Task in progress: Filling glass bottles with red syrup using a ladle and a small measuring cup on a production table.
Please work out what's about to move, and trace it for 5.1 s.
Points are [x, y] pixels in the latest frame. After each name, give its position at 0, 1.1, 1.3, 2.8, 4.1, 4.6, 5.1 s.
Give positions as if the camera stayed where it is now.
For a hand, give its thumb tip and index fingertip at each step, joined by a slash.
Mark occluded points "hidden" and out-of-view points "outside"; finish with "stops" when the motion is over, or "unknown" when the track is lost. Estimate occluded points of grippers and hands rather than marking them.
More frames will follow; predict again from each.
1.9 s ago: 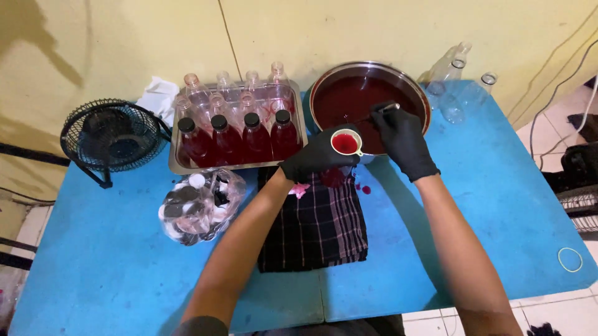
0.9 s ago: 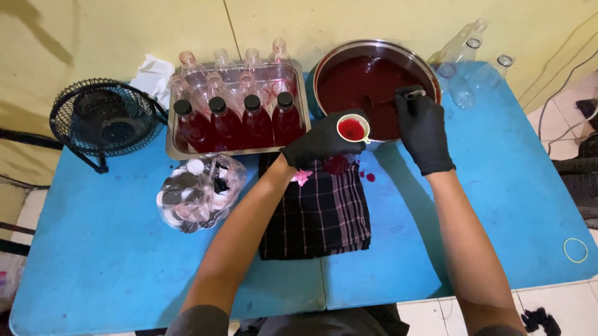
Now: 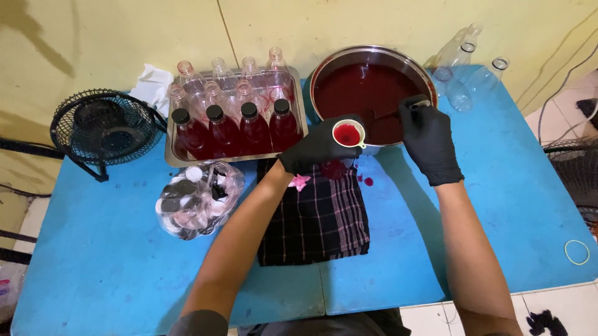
long-handled steel ladle: [392, 113] [388, 115] [380, 110] [383, 114] [388, 111] [378, 115] [388, 116]
right hand: [403, 101]/[400, 119] [395, 102]/[396, 125] [389, 104]/[388, 107] [394, 107]/[390, 114] [398, 107]/[396, 110] [389, 105]/[388, 119] [399, 107]/[398, 122]

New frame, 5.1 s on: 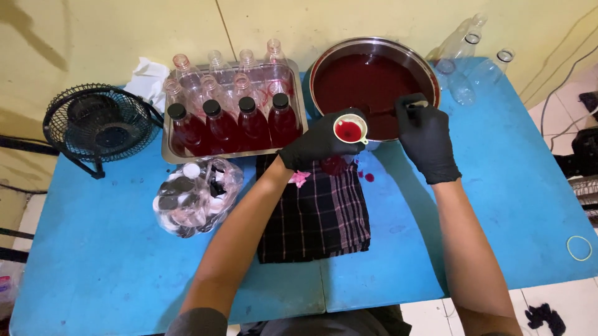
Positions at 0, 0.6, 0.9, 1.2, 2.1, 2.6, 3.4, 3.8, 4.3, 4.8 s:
right hand: [401, 101]/[399, 116] [392, 100]/[390, 103] [401, 99]/[404, 126] [390, 100]/[390, 118] [390, 99]/[389, 118] [402, 101]/[396, 105] [401, 102]/[397, 102] [396, 102]/[399, 119] [399, 102]/[398, 109] [416, 99]/[413, 108]

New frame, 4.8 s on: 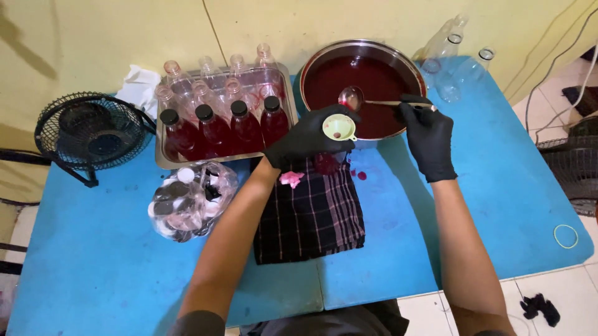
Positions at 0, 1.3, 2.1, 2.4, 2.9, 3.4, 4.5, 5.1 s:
long-handled steel ladle: [386, 103] [397, 103] [425, 98] [425, 110] [413, 126] [411, 132] [372, 113] [385, 116]
left hand: [357, 150]/[357, 118] [356, 148]/[356, 121] [353, 147]/[353, 126] [354, 148]/[353, 127] [354, 148]/[353, 133] [353, 148]/[353, 125] stops
right hand: [402, 98]/[400, 107] [422, 95]/[416, 99] [466, 89]/[458, 91] [467, 102]/[458, 105] [449, 131]/[442, 132] [450, 157]/[435, 143] [382, 111]/[381, 111] [399, 111]/[394, 112]

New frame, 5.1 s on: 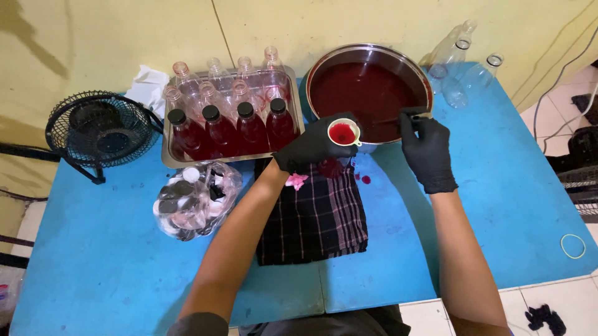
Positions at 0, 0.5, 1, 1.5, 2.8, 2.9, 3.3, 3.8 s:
long-handled steel ladle: [391, 120] [394, 118] [378, 117] [378, 120] [385, 122] [378, 123] [382, 118] [370, 120]
right hand: [404, 116]/[400, 117] [407, 112]/[402, 120] [391, 116]/[387, 112] [388, 112]/[390, 135] [398, 115]/[393, 115] [393, 116]/[389, 117] [394, 116]/[389, 115] [383, 122]/[378, 119]

